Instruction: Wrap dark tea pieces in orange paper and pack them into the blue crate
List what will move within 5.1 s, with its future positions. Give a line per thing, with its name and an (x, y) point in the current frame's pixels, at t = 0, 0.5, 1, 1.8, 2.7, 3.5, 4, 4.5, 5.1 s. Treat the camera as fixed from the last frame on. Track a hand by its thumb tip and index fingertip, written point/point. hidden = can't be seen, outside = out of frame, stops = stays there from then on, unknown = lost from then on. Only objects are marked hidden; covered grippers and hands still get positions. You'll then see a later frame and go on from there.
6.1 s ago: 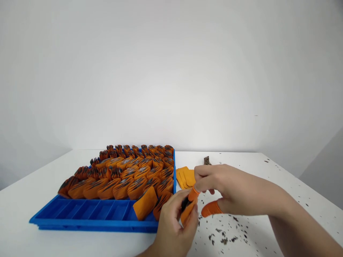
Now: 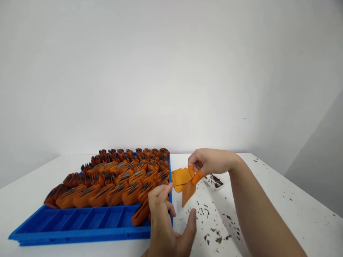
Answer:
orange paper wrapper: (189, 190) (189, 203) (201, 214) (188, 212) (175, 203) (187, 205) (188, 208) (181, 208) (180, 199)
dark tea piece: hidden (204, 164) (204, 164) (200, 163) (186, 189) (202, 170) (208, 172) (202, 191) (189, 192)
left hand: (186, 208)/(170, 185) (187, 200)/(189, 190) (202, 214)/(212, 212) (195, 207)/(182, 218) (179, 199)/(175, 214) (188, 205)/(196, 203) (193, 210)/(188, 220) (190, 202)/(181, 215) (187, 199)/(173, 199)
right hand: (192, 186)/(196, 179) (220, 154)/(197, 120) (238, 130)/(231, 118) (203, 162)/(202, 159) (190, 195)/(193, 183) (208, 169)/(213, 166) (214, 171)/(229, 169) (208, 190)/(214, 185) (199, 191)/(202, 186)

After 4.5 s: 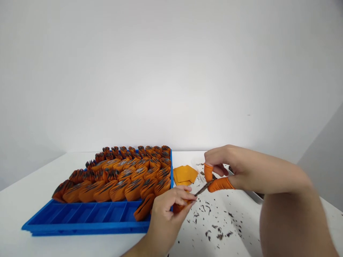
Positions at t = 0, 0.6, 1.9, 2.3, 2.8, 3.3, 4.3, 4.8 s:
orange paper wrapper: (183, 205) (181, 196) (176, 197) (177, 198) (179, 200) (179, 206) (181, 206) (178, 202)
dark tea piece: (203, 188) (191, 190) (182, 188) (185, 189) (187, 190) (188, 193) (190, 198) (180, 196)
left hand: (192, 200)/(182, 212) (189, 197)/(174, 196) (186, 194)/(180, 192) (186, 196)/(182, 193) (186, 198)/(183, 195) (194, 206)/(186, 195) (192, 204)/(185, 199) (191, 200)/(180, 196)
right hand: (210, 188)/(216, 183) (200, 189)/(203, 184) (197, 182)/(202, 182) (200, 183)/(202, 184) (201, 184)/(204, 185) (201, 187)/(203, 186) (204, 193)/(201, 193) (194, 190)/(197, 193)

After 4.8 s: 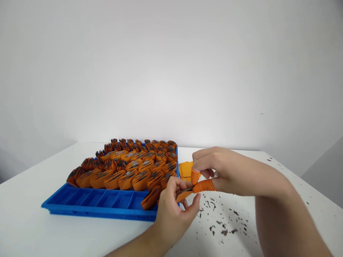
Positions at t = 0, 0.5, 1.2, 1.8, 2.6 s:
dark tea piece: (186, 189) (183, 190) (181, 185) (179, 186) (179, 190)
left hand: (197, 195)/(186, 189) (195, 191)/(181, 190) (191, 191)/(179, 187) (189, 191)/(177, 185) (189, 192)/(179, 189)
right hand: (202, 185)/(205, 188) (197, 185)/(196, 182) (193, 188)/(195, 188) (196, 188)/(191, 190) (194, 194)/(194, 196)

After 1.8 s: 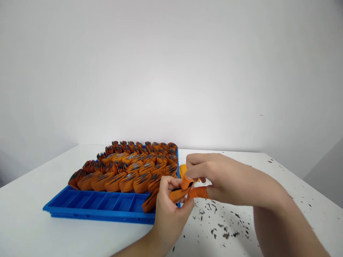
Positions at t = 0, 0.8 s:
right hand: (197, 191)/(192, 193) (194, 197)/(195, 199)

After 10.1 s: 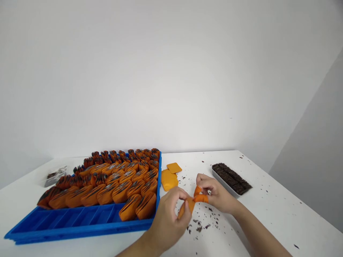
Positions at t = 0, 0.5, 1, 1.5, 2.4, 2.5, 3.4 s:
orange paper wrapper: (187, 207) (189, 205) (190, 209) (188, 216) (191, 231) (191, 230) (178, 204)
dark tea piece: hidden hidden hidden hidden (221, 163) (222, 161) (180, 195)
left hand: (185, 199)/(188, 201) (187, 206)/(195, 203) (190, 210)/(191, 216) (185, 219)/(191, 220) (199, 237)/(203, 230) (197, 234)/(202, 231) (190, 205)/(188, 197)
right hand: (194, 201)/(200, 199) (192, 212)/(200, 208) (207, 176)/(206, 170) (217, 166)/(216, 164) (220, 163)/(221, 162) (220, 163)/(221, 162) (190, 192)/(192, 192)

